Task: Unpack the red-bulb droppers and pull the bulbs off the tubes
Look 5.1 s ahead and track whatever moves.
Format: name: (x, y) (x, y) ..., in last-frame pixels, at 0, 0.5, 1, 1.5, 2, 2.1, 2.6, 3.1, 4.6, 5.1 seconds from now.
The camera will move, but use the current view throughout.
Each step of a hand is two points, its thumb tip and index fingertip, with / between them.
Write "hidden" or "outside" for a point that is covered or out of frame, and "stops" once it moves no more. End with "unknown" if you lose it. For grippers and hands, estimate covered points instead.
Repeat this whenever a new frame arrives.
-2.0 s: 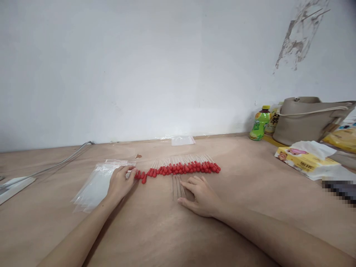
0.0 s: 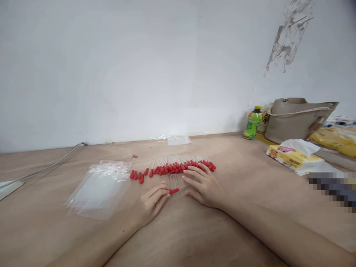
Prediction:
red rubber bulb: (174, 191) (176, 192) (177, 193) (177, 195) (176, 196) (176, 196) (173, 198) (128, 162) hidden (129, 175)
red rubber bulb: (151, 174) (151, 174) (151, 174) (151, 174) (151, 174) (151, 174) (151, 174) (151, 174) (150, 173) (167, 190)
clear glass tube: (183, 189) (182, 191) (182, 193) (182, 195) (181, 196) (182, 197) (180, 198) (184, 178) (181, 186) hidden
clear glass tube: hidden hidden hidden hidden hidden hidden (154, 164) (154, 164) (154, 164) (177, 189)
left hand: (166, 196)/(171, 194) (177, 195)/(181, 187) (177, 196)/(182, 190) (178, 196)/(182, 192) (176, 198)/(181, 196) (175, 198)/(180, 196) (174, 200)/(178, 199) (129, 165)/(132, 161) (147, 164)/(144, 171) (168, 192)/(166, 196)
right hand: (187, 192)/(182, 179) (185, 192)/(185, 192) (183, 197)/(177, 192) (183, 197)/(179, 195) (185, 198)/(182, 197) (186, 198)/(183, 196) (189, 199)/(181, 197) (191, 181)/(185, 176) (182, 194)/(184, 184) (185, 195)/(180, 180)

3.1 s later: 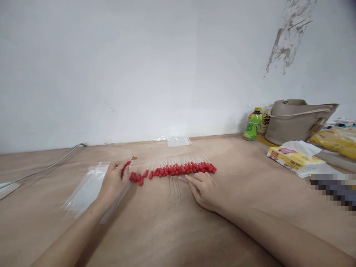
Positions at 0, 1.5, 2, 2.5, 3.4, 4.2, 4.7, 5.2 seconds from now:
red rubber bulb: (128, 164) hidden (129, 177) stops
red rubber bulb: (151, 175) (150, 175) (168, 193) (173, 196) (174, 200) (129, 168) (130, 172) hidden
clear glass tube: (184, 180) (182, 188) hidden hidden hidden hidden hidden hidden
clear glass tube: (154, 165) (154, 166) (178, 191) (179, 195) (179, 200) (189, 179) (186, 187) (182, 189)
left hand: (129, 167)/(132, 163) (146, 166)/(143, 173) (168, 194)/(166, 199) (174, 198)/(178, 193) (173, 202)/(176, 203) (132, 169)/(131, 163) (135, 171)/(134, 172) (152, 174)/(146, 176)
right hand: (192, 183)/(185, 178) (183, 196)/(184, 187) (186, 198)/(181, 183) (185, 197)/(179, 192) (185, 201)/(181, 201) (195, 183)/(189, 179) (191, 183)/(189, 185) (179, 197)/(183, 189)

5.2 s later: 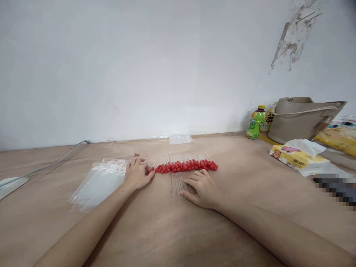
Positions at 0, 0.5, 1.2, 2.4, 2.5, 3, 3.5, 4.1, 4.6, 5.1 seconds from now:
red rubber bulb: (152, 171) (148, 166) (168, 191) (176, 194) (176, 194) (177, 196) (177, 198) (174, 201) (173, 195) (174, 197)
clear glass tube: (156, 162) (155, 160) (181, 190) (181, 194) (181, 194) (182, 196) (182, 198) (180, 201) (180, 195) (180, 197)
left hand: (154, 171)/(149, 173) (147, 165)/(145, 170) (167, 192)/(168, 192) (177, 198)/(182, 190) (176, 198)/(182, 191) (177, 199)/(183, 198) (177, 200)/(180, 202) (175, 203)/(179, 205) (174, 199)/(178, 192) (174, 200)/(179, 197)
right hand: (181, 193)/(185, 186) (184, 195)/(183, 181) (188, 193)/(185, 190) (182, 197)/(179, 193) (182, 198)/(178, 194) (185, 198)/(179, 199) (185, 200)/(182, 201) (186, 202)/(182, 199) (185, 197)/(180, 193) (186, 199)/(180, 197)

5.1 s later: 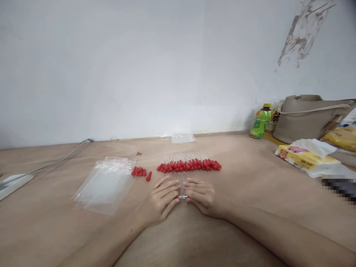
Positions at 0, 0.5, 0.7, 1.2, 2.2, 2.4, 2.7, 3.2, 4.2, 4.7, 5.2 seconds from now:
red rubber bulb: (176, 197) (174, 197) (157, 180) (143, 170) (144, 175) (144, 175) (145, 174) hidden hidden hidden hidden
red rubber bulb: hidden hidden (159, 168) (159, 168) (159, 168) (159, 168) (159, 168) (160, 167) (174, 192) (177, 190) (179, 194)
clear glass tube: (183, 197) (183, 197) (192, 178) (193, 177) (189, 185) hidden hidden hidden hidden hidden hidden
clear glass tube: hidden hidden hidden hidden hidden hidden hidden (165, 159) (186, 191) (184, 190) (183, 193)
left hand: (177, 199)/(182, 197) (174, 199)/(178, 197) (157, 183)/(160, 180) (149, 169)/(147, 166) (149, 180)/(151, 175) (149, 181)/(150, 172) (155, 172)/(153, 169) (169, 167)/(162, 169) (167, 194)/(172, 189) (177, 193)/(183, 187) (179, 196)/(184, 191)
right hand: (188, 199)/(183, 196) (195, 196)/(185, 194) (199, 182)/(193, 177) (201, 181)/(199, 181) (187, 198)/(187, 184) (187, 199)/(187, 184) (188, 200)/(187, 183) (189, 198)/(189, 180) (190, 194)/(186, 188) (188, 197)/(183, 188) (187, 196)/(182, 194)

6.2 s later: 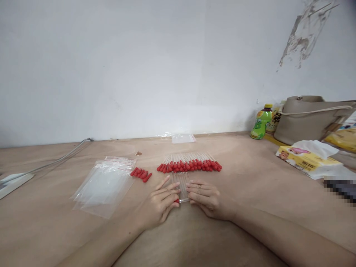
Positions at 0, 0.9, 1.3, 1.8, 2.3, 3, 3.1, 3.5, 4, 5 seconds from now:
red rubber bulb: (176, 201) (127, 164) (131, 168) stops
red rubber bulb: hidden hidden (160, 168) (165, 164) (162, 162) (174, 188) (174, 189) (178, 192) (181, 194) (179, 198)
clear glass tube: (185, 200) (193, 180) (189, 185) hidden hidden hidden hidden hidden hidden hidden
clear glass tube: hidden hidden hidden hidden (170, 157) (185, 188) (186, 189) (185, 191) (185, 194) (186, 198)
left hand: (178, 203)/(182, 201) (134, 167)/(131, 165) (136, 164)/(135, 164) (173, 162)/(168, 166) (168, 157)/(166, 165) (168, 187)/(167, 188) (170, 190)/(169, 188) (180, 194)/(184, 187) (180, 196)/(186, 192) (179, 200)/(183, 200)
right hand: (193, 202)/(186, 201) (198, 181)/(194, 183) (189, 190)/(189, 181) (187, 193)/(189, 180) (189, 191)/(190, 177) (190, 193)/(185, 183) (191, 190)/(186, 188) (189, 194)/(185, 189) (189, 195)/(183, 194) (191, 201)/(187, 197)

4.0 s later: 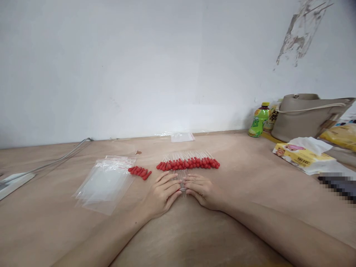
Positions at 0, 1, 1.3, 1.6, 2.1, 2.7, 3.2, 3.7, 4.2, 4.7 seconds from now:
red rubber bulb: (180, 191) (178, 194) (175, 195) (156, 178) (128, 162) (128, 165) (130, 169) stops
glass dropper with red bulb: hidden hidden hidden hidden (159, 166) (159, 166) (161, 167) (159, 164) (173, 176) (178, 187)
clear glass tube: (184, 191) (184, 195) (184, 195) (192, 175) (192, 176) (189, 181) hidden hidden hidden hidden
left hand: (179, 192)/(184, 188) (178, 197)/(182, 196) (175, 198)/(181, 196) (153, 181)/(158, 178) (129, 163)/(125, 161) (133, 164)/(131, 164) (172, 169)/(165, 167) (164, 161)/(160, 165) (165, 179)/(165, 179) (177, 193)/(180, 177)
right hand: (188, 192)/(182, 191) (190, 197)/(186, 194) (194, 197)/(187, 193) (199, 177)/(195, 174) (198, 179)/(195, 180) (188, 186)/(190, 180) (187, 189)/(189, 179) (189, 184)/(190, 177) (192, 183)/(190, 165) (190, 187)/(185, 184)

